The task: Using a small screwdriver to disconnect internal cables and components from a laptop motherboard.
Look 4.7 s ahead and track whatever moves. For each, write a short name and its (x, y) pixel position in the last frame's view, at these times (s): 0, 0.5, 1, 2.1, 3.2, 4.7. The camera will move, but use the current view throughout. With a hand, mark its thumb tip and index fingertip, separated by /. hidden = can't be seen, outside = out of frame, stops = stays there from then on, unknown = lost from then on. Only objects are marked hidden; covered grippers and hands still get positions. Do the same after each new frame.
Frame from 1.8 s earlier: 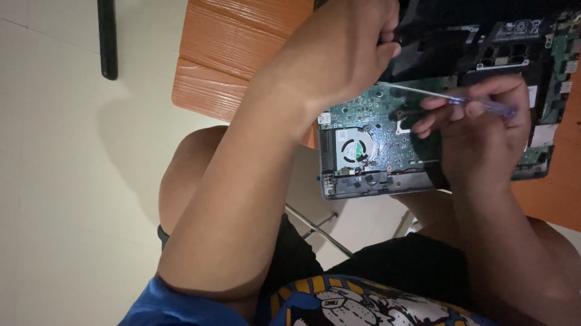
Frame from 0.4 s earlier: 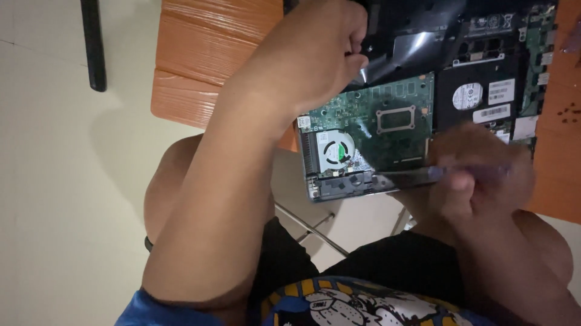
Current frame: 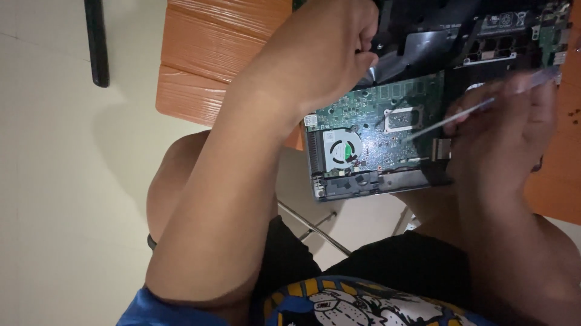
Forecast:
small screwdriver with clear purple handle: (486, 103) (494, 82) (425, 116) (414, 123) (411, 120) (442, 112)
left hand: (365, 62)/(360, 53) (363, 65)/(358, 56) (360, 67)/(356, 56) (352, 64)/(352, 57) (354, 63)/(352, 58) (360, 66)/(362, 51)
right hand: (514, 83)/(505, 85) (521, 72)/(519, 68) (451, 116)/(445, 107) (431, 129)/(428, 114) (430, 121)/(427, 111) (463, 112)/(467, 103)

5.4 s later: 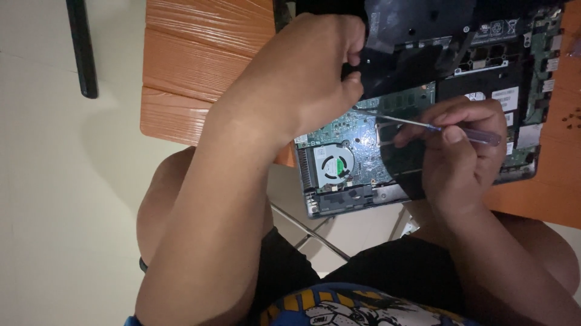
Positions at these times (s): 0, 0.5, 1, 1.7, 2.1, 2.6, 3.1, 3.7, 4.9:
small screwdriver with clear purple handle: (428, 126) (483, 108) (465, 121) (460, 127) (478, 114) (484, 106) (481, 110) (419, 133) (396, 138)
left hand: (346, 81)/(347, 68) (346, 80)/(347, 70) (346, 80)/(346, 70) (346, 80)/(348, 69) (346, 80)/(349, 69) (344, 79)/(347, 70) (346, 79)/(349, 68) (350, 78)/(348, 65) (347, 71)/(355, 58)
right hand: (450, 125)/(451, 117) (517, 101)/(515, 96) (502, 113)/(495, 106) (486, 122)/(484, 114) (515, 111)/(505, 102) (526, 109)/(511, 98) (515, 115)/(509, 102) (439, 131)/(439, 124) (404, 160)/(413, 142)

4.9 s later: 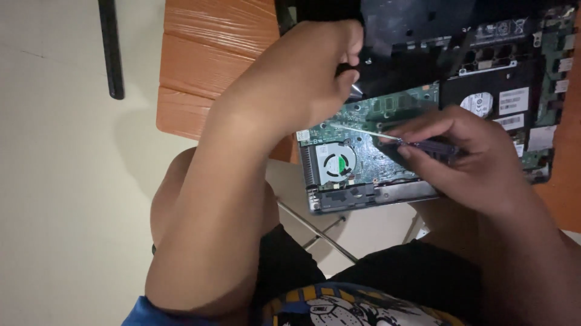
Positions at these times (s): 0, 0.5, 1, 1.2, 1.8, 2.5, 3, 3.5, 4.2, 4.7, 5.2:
small screwdriver with clear purple handle: (395, 139) (390, 137) (377, 126) (377, 126) (378, 127) (377, 124) (377, 125) (373, 127) (378, 129) (375, 130) (372, 132)
glossy black plastic insulating sheet: (403, 54) (406, 53) (403, 52) (401, 52) (410, 61) (401, 63) (402, 66) (399, 67) (405, 67) (405, 64) (401, 55)
left hand: (344, 75)/(351, 63) (346, 76)/(354, 61) (344, 77)/(351, 63) (344, 76)/(351, 62) (350, 79)/(356, 63) (351, 76)/(362, 68) (352, 79)/(362, 70) (352, 80)/(360, 71) (351, 79)/(361, 69) (349, 78)/(359, 68) (345, 79)/(350, 68)
right hand: (404, 160)/(411, 143) (395, 154)/(389, 130) (381, 139)/(380, 121) (379, 137)/(378, 117) (381, 134)/(377, 117) (381, 133)/(378, 118) (381, 134)/(377, 118) (379, 136)/(376, 119) (382, 137)/(376, 125) (381, 139)/(374, 126) (379, 145)/(375, 128)

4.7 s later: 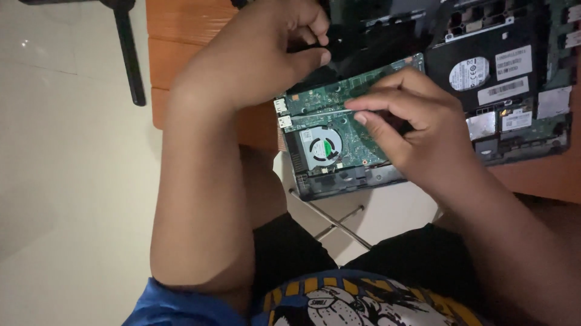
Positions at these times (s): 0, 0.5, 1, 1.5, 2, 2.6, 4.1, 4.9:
small screwdriver with clear purple handle: (352, 110) (350, 112) (446, 72) (364, 114) (357, 111) stops
glossy black plastic insulating sheet: (372, 34) (365, 25) (363, 27) (361, 27) (358, 26) (357, 24) (363, 24) (355, 23)
left hand: (316, 58)/(323, 46) (312, 59)/(314, 48) (310, 60)/(314, 42) (311, 58)/(312, 39) (311, 55)/(313, 38) (312, 52)/(314, 36) (314, 54)/(316, 34) (308, 52)/(310, 43)
right hand: (361, 119)/(350, 106) (359, 126)/(351, 107) (447, 78)/(461, 61) (392, 110)/(377, 103) (374, 122)/(369, 105) (373, 118)/(368, 100) (374, 119)/(369, 104) (368, 120)/(362, 101)

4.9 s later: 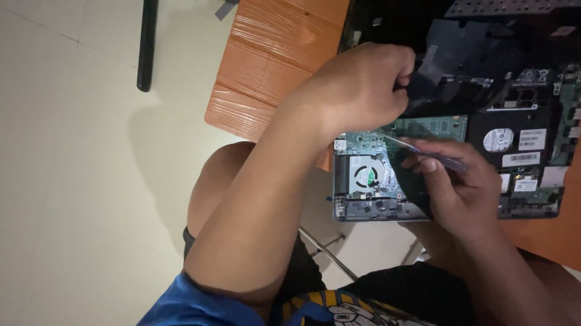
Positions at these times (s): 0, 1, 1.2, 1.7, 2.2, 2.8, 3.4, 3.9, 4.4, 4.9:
small screwdriver with clear purple handle: (418, 151) (477, 146) (470, 147) (456, 146) (456, 146) (455, 145) (463, 150) (459, 148) (453, 150) (427, 154)
right hand: (424, 162)/(422, 145) (496, 156)/(508, 143) (486, 156)/(498, 146) (465, 154)/(478, 144) (463, 154)/(475, 145) (462, 152)/(474, 141) (482, 154)/(490, 145) (473, 151)/(483, 144) (465, 154)/(476, 145) (439, 165)/(434, 152)

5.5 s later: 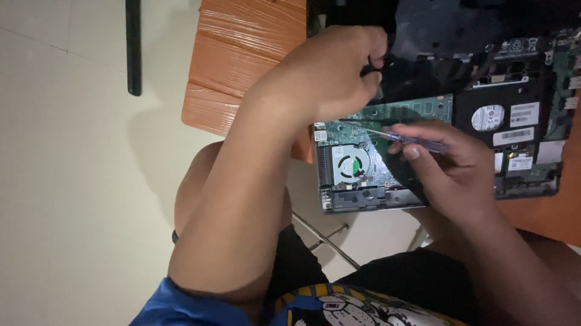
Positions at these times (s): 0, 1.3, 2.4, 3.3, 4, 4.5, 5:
small screwdriver with clear purple handle: (392, 137) (390, 137) (397, 141) (407, 137) (428, 129) (436, 128) (507, 106)
right hand: (406, 152)/(400, 130) (402, 154)/(399, 132) (411, 148)/(405, 137) (420, 137)/(416, 130) (443, 127)/(441, 121) (448, 126)/(448, 120) (527, 100)/(535, 93)

